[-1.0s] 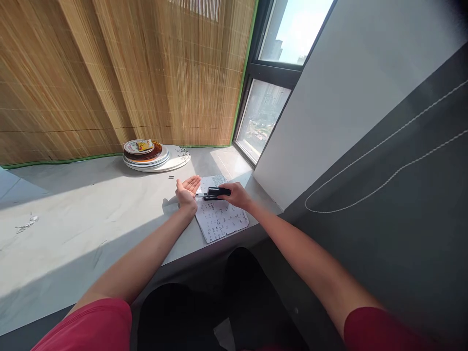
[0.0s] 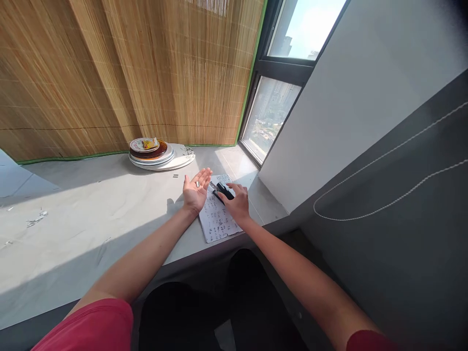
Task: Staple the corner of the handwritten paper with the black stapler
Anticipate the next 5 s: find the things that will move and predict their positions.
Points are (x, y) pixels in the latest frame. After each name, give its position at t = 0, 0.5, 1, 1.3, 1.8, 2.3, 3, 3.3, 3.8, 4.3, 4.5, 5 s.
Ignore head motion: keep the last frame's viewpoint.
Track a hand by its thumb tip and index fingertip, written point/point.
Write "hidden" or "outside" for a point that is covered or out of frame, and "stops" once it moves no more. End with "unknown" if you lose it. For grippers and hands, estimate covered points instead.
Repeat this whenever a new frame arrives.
black stapler: (224, 192) (227, 196) (227, 196) (227, 196) (227, 196) (227, 196) (229, 198) (231, 205) (233, 212) stops
small strip of staples: (197, 184) (214, 179) (227, 175) (234, 173) stops
left hand: (185, 173)/(203, 168) (189, 171)/(207, 167) (186, 173)/(197, 178) (188, 174)/(197, 178) (182, 174)/(188, 173) (177, 183)/(182, 184) (204, 205)/(206, 208) (201, 203)/(202, 208) (194, 202)/(201, 201) (201, 207)/(204, 203) stops
right hand: (220, 192)/(222, 188) (203, 185)/(200, 187) (238, 174)/(236, 174) (237, 175)/(236, 174) (239, 182)/(237, 186) (239, 183)/(236, 186) (219, 200)/(223, 193) (229, 204)/(225, 196) stops

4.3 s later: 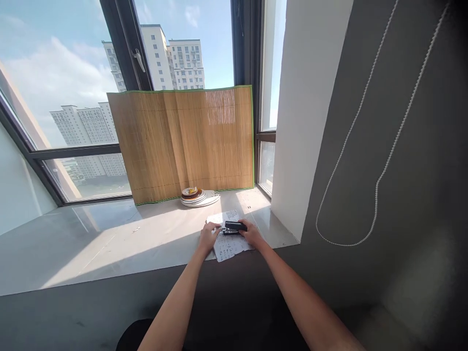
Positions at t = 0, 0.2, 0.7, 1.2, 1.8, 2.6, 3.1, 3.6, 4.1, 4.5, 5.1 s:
black stapler: (234, 227) (234, 229) (234, 228) (235, 228) (235, 228) (240, 226) (254, 222) (248, 224) (244, 219) stops
handwritten paper: (229, 237) (230, 239) (230, 239) (229, 239) (229, 239) (230, 237) (222, 244) (221, 249) (221, 248) stops
left hand: (219, 230)/(222, 228) (219, 231)/(222, 229) (219, 231)/(222, 229) (219, 237)/(219, 226) (223, 241)/(225, 227) (223, 238)/(226, 233) (214, 248)/(219, 244) (234, 236)/(236, 229) (234, 238)/(239, 228) (236, 239)/(240, 229) (237, 241)/(241, 229)
right hand: (240, 233)/(236, 224) (240, 232)/(236, 224) (240, 232)/(236, 224) (240, 232)/(236, 223) (238, 231)/(235, 223) (245, 230)/(243, 222) (258, 226)/(257, 219) (252, 228)/(250, 220) (247, 222)/(239, 213) stops

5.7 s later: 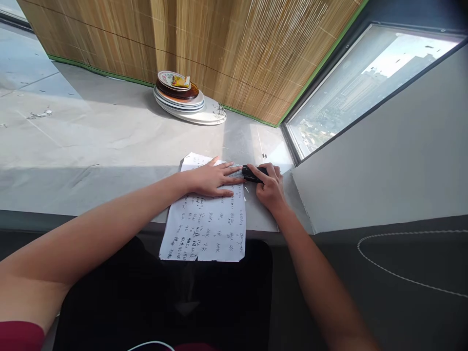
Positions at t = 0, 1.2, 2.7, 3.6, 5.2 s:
black stapler: (254, 174) (255, 170) (194, 165) (194, 165) (225, 165)
left hand: (233, 196)/(245, 183) (224, 139)/(230, 141) (153, 88)/(155, 128) (210, 152)/(211, 153) (193, 126)/(197, 130)
right hand: (261, 182)/(247, 165) (251, 175)/(254, 166) (192, 139)/(193, 128) (240, 136)/(237, 145) (242, 169)/(235, 171)

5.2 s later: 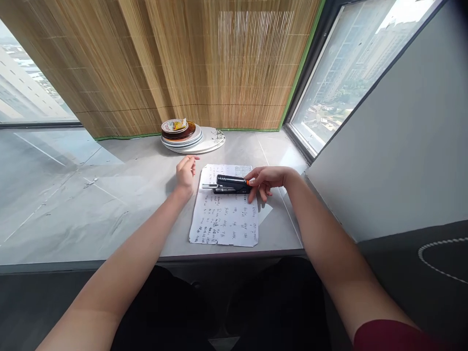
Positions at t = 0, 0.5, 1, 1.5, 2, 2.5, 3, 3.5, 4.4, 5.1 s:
black stapler: (233, 184) (229, 184) (227, 164) (231, 163) (222, 181) (227, 192) (231, 197) stops
small strip of staples: hidden hidden hidden (197, 162) (188, 167) (190, 167) hidden hidden hidden hidden
left hand: (195, 160)/(198, 162) (184, 151)/(191, 154) (188, 150)/(205, 153) (181, 152)/(197, 154) (167, 153)/(182, 156) (172, 152)/(182, 155) (191, 146)/(210, 158) (197, 148)/(214, 160) (190, 171)/(196, 161) (196, 172)/(202, 163)
right hand: (246, 187)/(242, 189) (233, 195)/(224, 182) (235, 171)/(217, 163) (234, 169)/(222, 158) (225, 184)/(213, 182) (232, 197)/(224, 195) (219, 193)/(205, 190) (218, 190)/(205, 182) (263, 162)/(261, 164) (249, 159)/(246, 164)

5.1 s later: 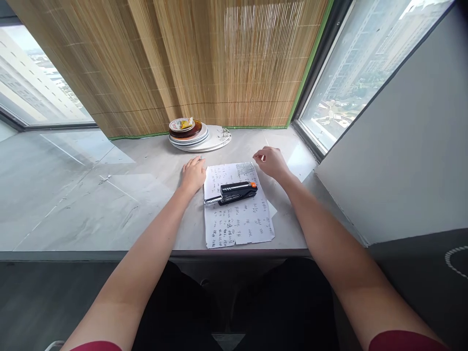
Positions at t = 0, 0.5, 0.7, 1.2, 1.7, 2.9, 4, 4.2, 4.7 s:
black stapler: (238, 192) (238, 192) (236, 193) (226, 190) stops
small strip of staples: hidden hidden hidden (211, 154) (230, 164) (205, 189) (210, 188) hidden hidden
left hand: (201, 169)/(208, 161) (199, 168)/(203, 163) (199, 168)/(202, 165) (215, 153)/(208, 156) (220, 156)/(222, 162) (209, 154)/(212, 170) (204, 151)/(208, 165) (202, 151)/(207, 165) (191, 150)/(207, 163)
right hand: (255, 157)/(252, 161) (234, 183)/(239, 184) (234, 200)/(238, 189) (230, 166)/(227, 160) (229, 165)/(232, 164) (211, 191)/(205, 193) (216, 192)/(211, 194) (217, 186)/(212, 187) (216, 189)/(211, 190)

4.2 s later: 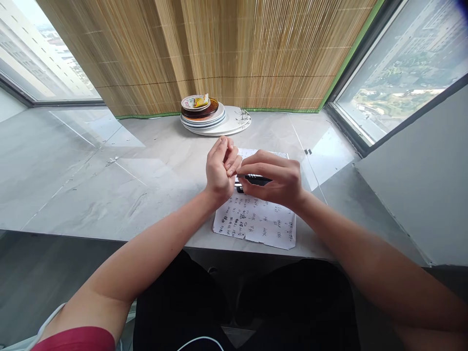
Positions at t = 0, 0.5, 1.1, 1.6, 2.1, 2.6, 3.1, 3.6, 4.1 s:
small strip of staples: hidden hidden hidden hidden hidden (233, 172) (234, 175) (235, 177) (233, 183)
left hand: (224, 130)/(229, 149) (210, 128)/(228, 146) (198, 122)/(224, 130) (198, 124)/(223, 135) (202, 120)/(224, 139) (218, 127)/(231, 150) (224, 129)/(231, 154) (229, 131)/(233, 157) (224, 129)/(233, 153)
right hand: (242, 176)/(236, 177) (240, 179)/(234, 180) (232, 194)/(233, 203) (239, 184)/(233, 189) (249, 167)/(245, 172) (238, 174)/(237, 179) (237, 178)/(229, 180) (237, 174)/(232, 178) (238, 180)/(233, 186)

